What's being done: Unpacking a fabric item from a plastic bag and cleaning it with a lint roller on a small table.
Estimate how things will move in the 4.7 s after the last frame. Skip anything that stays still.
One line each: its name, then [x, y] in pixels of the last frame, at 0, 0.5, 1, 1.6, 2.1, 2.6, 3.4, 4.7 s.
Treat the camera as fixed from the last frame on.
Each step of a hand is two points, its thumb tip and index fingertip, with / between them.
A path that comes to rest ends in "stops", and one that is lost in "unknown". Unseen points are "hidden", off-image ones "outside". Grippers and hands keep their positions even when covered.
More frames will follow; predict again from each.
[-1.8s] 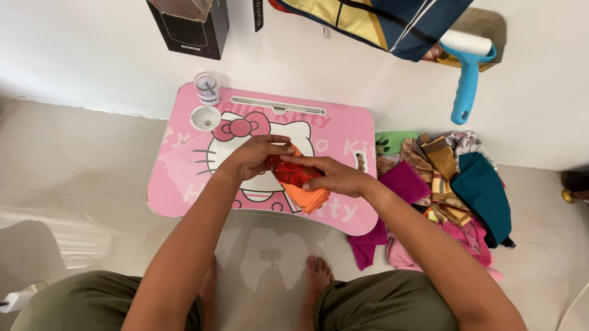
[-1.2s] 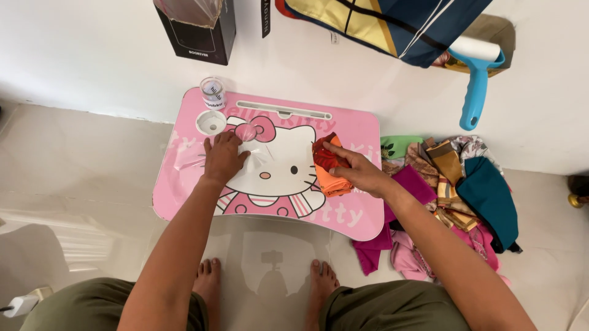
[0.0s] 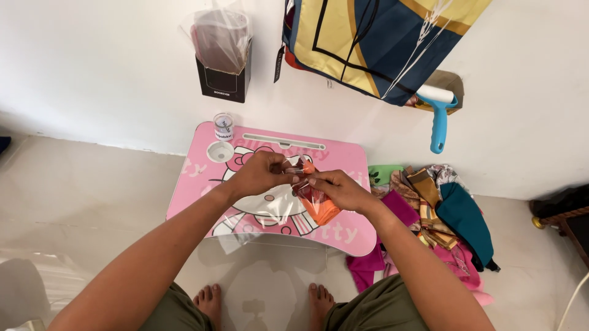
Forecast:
orange and red folded scarf: [316, 195] [318, 190] [332, 157] [322, 175] [321, 189] [323, 195] [310, 175] [324, 164]
clear plastic bag: [267, 202] [272, 192] [270, 189] [266, 198] [276, 196] [277, 184] [276, 126] [293, 148]
left hand: [295, 181]/[291, 178] [293, 176]/[300, 167] [276, 161]/[278, 168] [290, 170]/[297, 168] [297, 192]/[302, 166] [302, 196]/[314, 172] [293, 131]/[300, 139] [332, 164]/[329, 160]
right hand: [309, 178]/[305, 189] [314, 174]/[307, 183] [334, 160]/[323, 147] [327, 179]/[317, 148] [326, 192]/[315, 156] [323, 196]/[310, 167] [310, 179]/[319, 134] [332, 183]/[365, 141]

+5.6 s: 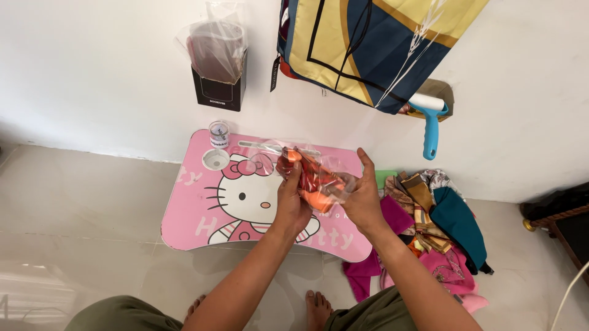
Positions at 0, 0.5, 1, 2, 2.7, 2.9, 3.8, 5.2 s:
orange and red folded scarf: [309, 178] [304, 162] [297, 160] [275, 150] [293, 157] [299, 161] stops
clear plastic bag: [299, 171] [307, 167] [304, 168] [292, 164] [310, 173] [315, 176] stops
white hijabku label card: hidden hidden hidden [266, 150] [289, 160] [299, 164] [305, 166] [307, 168]
left hand: [299, 162]/[307, 162] [295, 153]/[304, 156] [297, 154]/[300, 165] [242, 136]/[260, 135] [264, 145]/[290, 138] [281, 153]/[299, 145] [282, 153]/[302, 149] [285, 157]/[298, 146]
right hand: [325, 190]/[360, 150] [317, 190]/[370, 143] [326, 190]/[364, 152] [322, 199]/[322, 186] [318, 200]/[302, 174] [328, 185]/[305, 165] [319, 207]/[299, 174] [327, 189]/[298, 173]

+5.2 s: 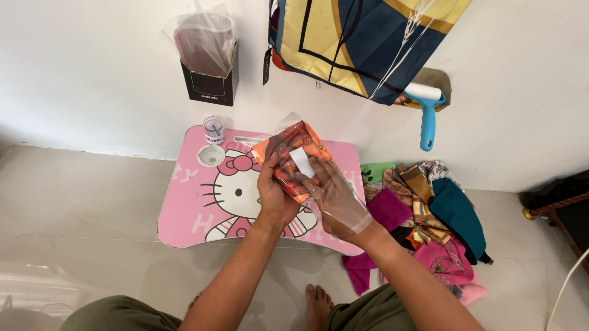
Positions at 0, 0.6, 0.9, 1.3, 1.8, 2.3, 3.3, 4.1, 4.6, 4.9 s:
orange and red folded scarf: [293, 159] [292, 159] [292, 156] [291, 151] [288, 153] [291, 147] [282, 149] [316, 158] [316, 185] [311, 192]
clear plastic bag: [308, 172] [305, 170] [307, 169] [307, 167] [300, 162] [306, 157] [305, 151] [337, 148] [330, 165] [315, 168]
white hijabku label card: [302, 162] [298, 167] [301, 166] [303, 161] [294, 160] [302, 150] [294, 146] [327, 153] [322, 185] [310, 188]
left hand: [279, 152]/[292, 140] [270, 153]/[287, 150] [274, 149]/[295, 144] [288, 154]/[298, 145] [275, 154]/[286, 145] [284, 156]/[287, 148] [287, 157]/[291, 155] [289, 157]/[292, 156] [279, 163]/[298, 156] [307, 169]/[305, 161]
right hand: [323, 183]/[292, 168] [310, 206]/[311, 167] [312, 195]/[307, 164] [320, 188]/[313, 159] [308, 214]/[296, 181] [306, 217]/[312, 164] [323, 176]/[305, 172] [359, 156]/[354, 152] [347, 166]/[345, 160] [343, 162]/[337, 158]

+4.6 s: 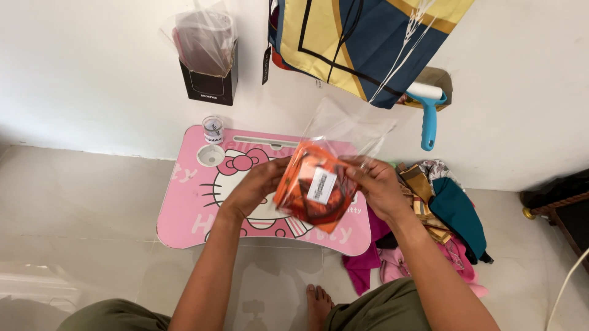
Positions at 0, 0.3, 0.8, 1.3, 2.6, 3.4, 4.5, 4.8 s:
orange and red folded scarf: [316, 186] [310, 193] [314, 176] [331, 157] [307, 169] [304, 166] [291, 167] [285, 200]
clear plastic bag: [329, 165] [314, 168] [322, 146] [341, 129] [313, 141] [310, 138] [295, 152] [285, 193]
white hijabku label card: [321, 186] [310, 188] [316, 175] [333, 158] [311, 168] [305, 169] hidden hidden
left hand: [277, 163]/[297, 156] [306, 169]/[304, 162] [314, 145]/[315, 146] [320, 185]/[307, 146] [294, 138]/[292, 135] [281, 133]/[281, 136] [267, 157]/[269, 156] [261, 204]/[262, 204]
right hand: [347, 166]/[345, 161] [343, 162]/[336, 158] [353, 146]/[350, 148] [371, 128]/[369, 137] [347, 138]/[348, 142] [345, 143]/[345, 142] [320, 162]/[323, 161] [312, 210]/[315, 207]

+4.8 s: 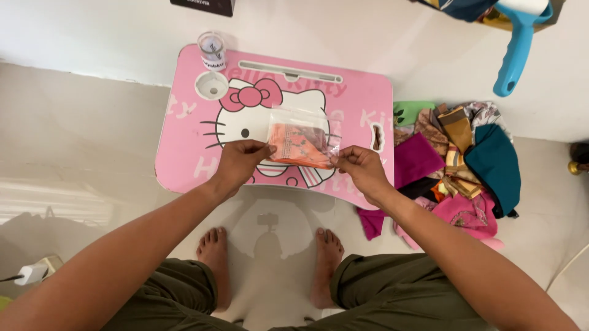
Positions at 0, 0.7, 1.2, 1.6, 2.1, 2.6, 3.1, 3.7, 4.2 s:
clear plastic bag: [300, 138] [295, 150] [294, 147] [293, 146] [295, 143] [299, 138] [303, 148] stops
white hijabku label card: hidden hidden hidden hidden hidden [300, 123] [306, 135] stops
left hand: [271, 151]/[272, 150] [264, 163]/[265, 164] [262, 164]/[262, 163] [263, 162]/[262, 159] [264, 154]/[262, 141] [266, 132]/[270, 126] [275, 140]/[276, 123] [309, 157]/[298, 126] [309, 157]/[297, 128]
right hand: [331, 160]/[335, 157] [325, 172]/[325, 170] [320, 169]/[323, 168] [320, 166]/[326, 156] [316, 164]/[317, 155] [325, 136]/[319, 129] [324, 143]/[319, 131] [305, 151]/[304, 123] [304, 151]/[303, 123]

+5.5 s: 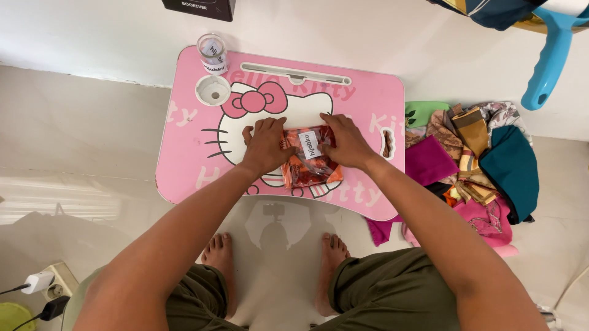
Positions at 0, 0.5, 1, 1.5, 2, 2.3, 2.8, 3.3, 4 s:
orange and red folded scarf: [311, 156] [323, 115] [315, 127] [323, 132] [411, 171] outside outside outside hidden
clear plastic bag: [311, 156] [323, 117] [315, 129] [323, 132] [411, 171] outside outside outside hidden
white hijabku label card: [310, 144] [324, 123] [316, 137] [327, 120] [445, 176] outside outside outside hidden
magenta cloth: [425, 164] [425, 164] [425, 164] [425, 164] [425, 164] [425, 164] [425, 164] [410, 182] [428, 226]
left hand: [296, 150]/[285, 121] [304, 121]/[304, 97] [299, 139]/[298, 126] [315, 126]/[308, 126] [406, 185]/[395, 175] [488, 318]/[470, 296] [435, 274]/[429, 259] [342, 260]/[340, 235] [389, 279]/[388, 196]
right hand: [321, 149]/[320, 115] [339, 123]/[349, 99] [328, 141]/[332, 127] [348, 111]/[351, 108] [438, 182]/[460, 153] outside outside [374, 217]/[386, 210] [483, 170]/[468, 167]

